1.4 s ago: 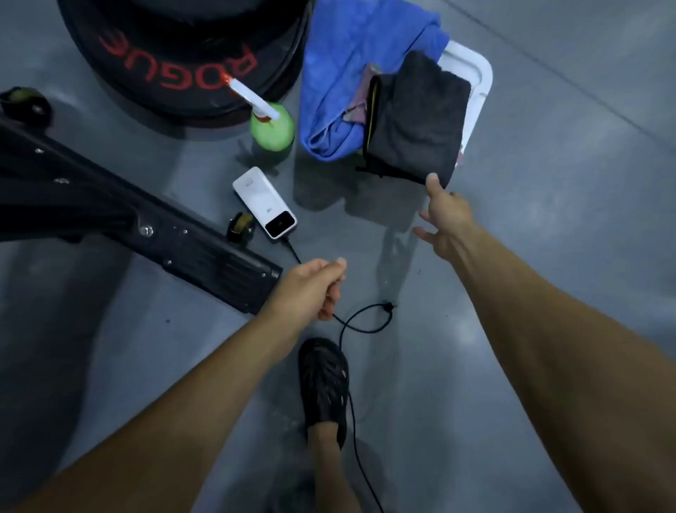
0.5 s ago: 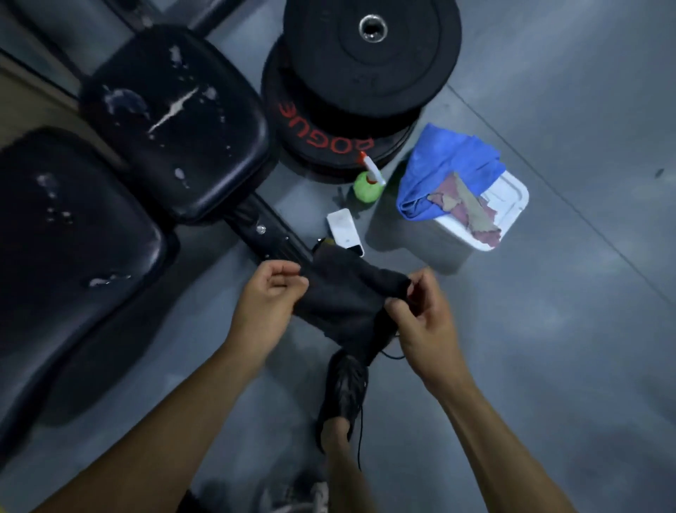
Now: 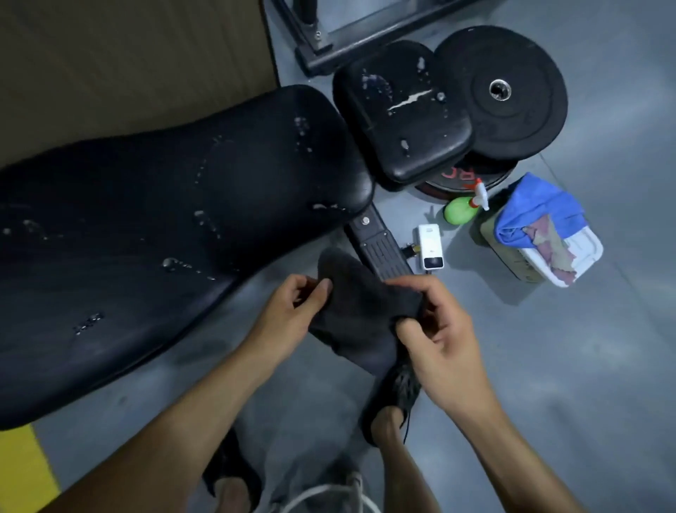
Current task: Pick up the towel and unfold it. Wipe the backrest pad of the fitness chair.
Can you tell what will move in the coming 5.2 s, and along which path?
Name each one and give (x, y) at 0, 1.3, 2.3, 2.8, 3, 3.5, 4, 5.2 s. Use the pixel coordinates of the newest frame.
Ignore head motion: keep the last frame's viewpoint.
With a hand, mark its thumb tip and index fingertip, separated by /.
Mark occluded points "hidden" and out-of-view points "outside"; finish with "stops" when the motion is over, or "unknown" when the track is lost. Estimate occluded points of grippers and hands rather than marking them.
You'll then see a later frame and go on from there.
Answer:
dark gray towel: (362, 314) (323, 276) (365, 287) (404, 282) (442, 325) (471, 330) (435, 248) (457, 121)
left hand: (328, 279)/(322, 292) (297, 275)/(306, 268) (341, 302)/(341, 279) (397, 404)/(405, 350) (452, 472)/(454, 434) (484, 373)/(480, 338) (424, 215)/(433, 201) (375, 173)/(378, 163)
right hand: (402, 323)/(386, 293) (343, 275)/(334, 257) (397, 299)/(389, 288) (481, 354)/(451, 312) (526, 427)/(497, 358) (561, 390)/(546, 344) (454, 289)/(440, 248) (416, 129)/(425, 97)

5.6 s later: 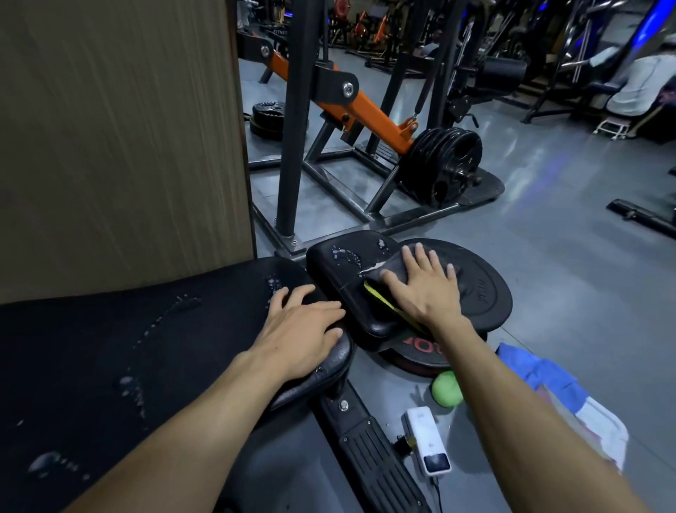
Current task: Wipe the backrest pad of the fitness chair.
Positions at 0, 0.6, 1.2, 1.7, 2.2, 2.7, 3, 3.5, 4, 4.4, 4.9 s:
dark gray towel: (407, 281) (382, 298) (388, 284) (361, 249) (356, 243) (370, 291) (348, 252) (417, 301) (390, 320) (421, 267) (353, 258)
left hand: (341, 323)/(348, 304) (343, 330)/(331, 301) stops
right hand: (385, 271)/(405, 247) (336, 321)/(347, 278) (366, 282)/(366, 254) (324, 257)/(329, 227) (317, 239)/(327, 241) (348, 296)/(320, 271) (316, 257)/(309, 231) (400, 301)/(401, 267) (370, 331)/(367, 289) (399, 244)/(396, 256) (319, 268)/(302, 252)

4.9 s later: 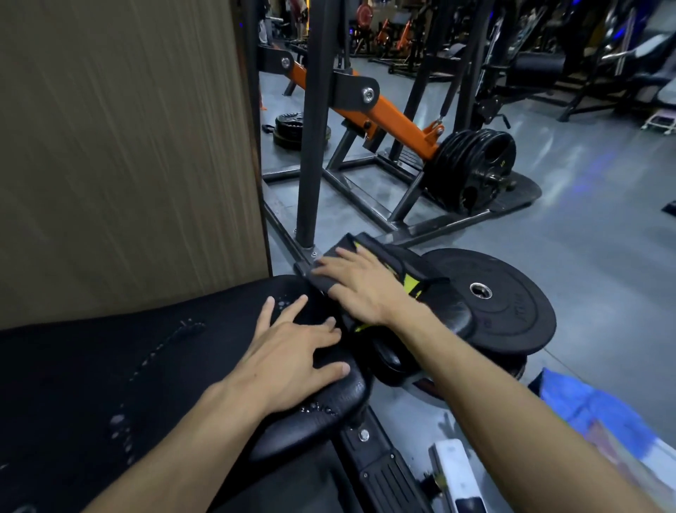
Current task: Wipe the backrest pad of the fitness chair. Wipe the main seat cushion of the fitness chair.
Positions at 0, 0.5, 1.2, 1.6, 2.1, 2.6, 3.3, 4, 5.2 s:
dark gray towel: (372, 277) (415, 274) (442, 307) (426, 331) (333, 400) (328, 402) (270, 401) (324, 361) (208, 355)
left hand: (355, 362)/(347, 323) (352, 361)/(346, 322) (310, 351)/(321, 325) (199, 433)/(229, 386) outside/(66, 503) outside outside/(5, 426) outside/(18, 437) outside/(51, 403)
right hand: (333, 290)/(316, 270) (377, 276)/(383, 243) (407, 301)/(438, 265) (406, 331)/(399, 297) (297, 418)/(303, 357) (290, 411)/(304, 349) (224, 410)/(241, 352) (282, 348)/(302, 308) (157, 366)/(184, 304)

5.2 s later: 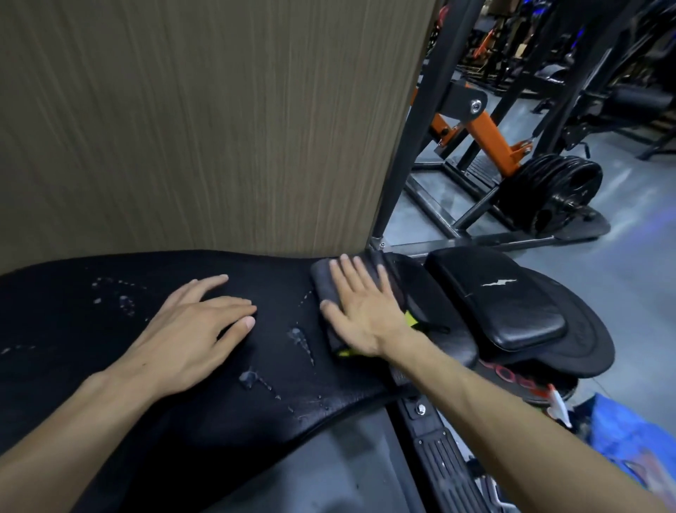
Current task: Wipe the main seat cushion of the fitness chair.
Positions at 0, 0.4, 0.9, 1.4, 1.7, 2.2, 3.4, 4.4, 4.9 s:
dark gray towel: (359, 301) (371, 268) (412, 270) (429, 292) (449, 355) (444, 335) (427, 306) (428, 354) (394, 365)
left hand: (249, 318)/(260, 307) (248, 306)/(259, 310) (249, 302)/(262, 307) (247, 302)/(262, 293) (249, 300)/(264, 292) (243, 304)/(259, 295) (242, 316)/(251, 295) (179, 351)/(208, 317) (58, 468)/(106, 423)
right hand: (329, 299)/(338, 259) (340, 251)/(347, 252) (388, 260)/(391, 240) (408, 290)/(410, 258) (433, 372)/(433, 321) (422, 345)/(421, 298) (410, 307)/(402, 271) (403, 359)/(406, 310) (371, 371)/(377, 323)

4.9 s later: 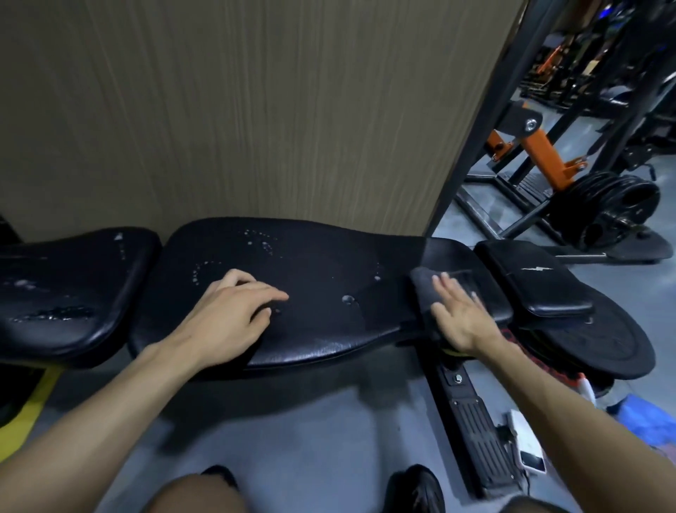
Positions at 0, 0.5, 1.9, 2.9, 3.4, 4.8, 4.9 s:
dark gray towel: (449, 305) (352, 331) (330, 327) (409, 267) (403, 255) (298, 224) (288, 232)
left hand: (270, 307)/(289, 292) (253, 321)/(279, 312) (256, 337)/(278, 326) (251, 275)/(265, 269) (254, 270)/(269, 265) (222, 265)/(246, 255) (223, 258)/(247, 251)
right hand: (433, 304)/(437, 278) (337, 348)/(339, 303) (303, 355)/(312, 308) (395, 259)/(400, 247) (381, 248)/(387, 232) (277, 224)/(281, 207) (270, 243)/(268, 219)

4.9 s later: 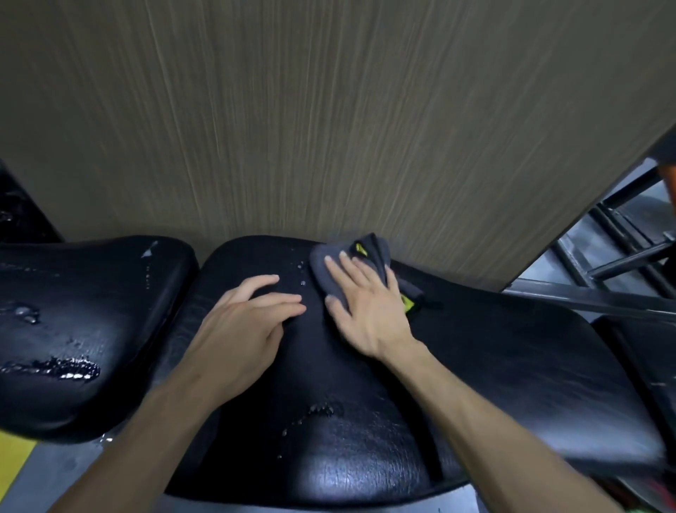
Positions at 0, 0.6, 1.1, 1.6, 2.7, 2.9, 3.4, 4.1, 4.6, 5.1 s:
dark gray towel: (357, 280) (421, 402) (415, 443) (487, 460) (279, 480) (183, 437) (170, 417) (175, 414) (340, 410) (375, 329)
left hand: (271, 320)/(302, 308) (235, 378)/(273, 361) (185, 453)/(235, 429) outside/(138, 503) (100, 494)/(139, 424) (69, 505)/(105, 428) outside (9, 485)/(39, 454) (99, 426)/(127, 389) (131, 359)/(157, 326)
right hand: (331, 294)/(332, 257) (400, 434)/(395, 370) (365, 460)/(389, 404) (455, 474)/(473, 419) (214, 512)/(227, 425) (114, 476)/(115, 398) (110, 445)/(112, 382) (120, 420)/(138, 354) (295, 395)/(321, 343) (344, 316)/(362, 283)

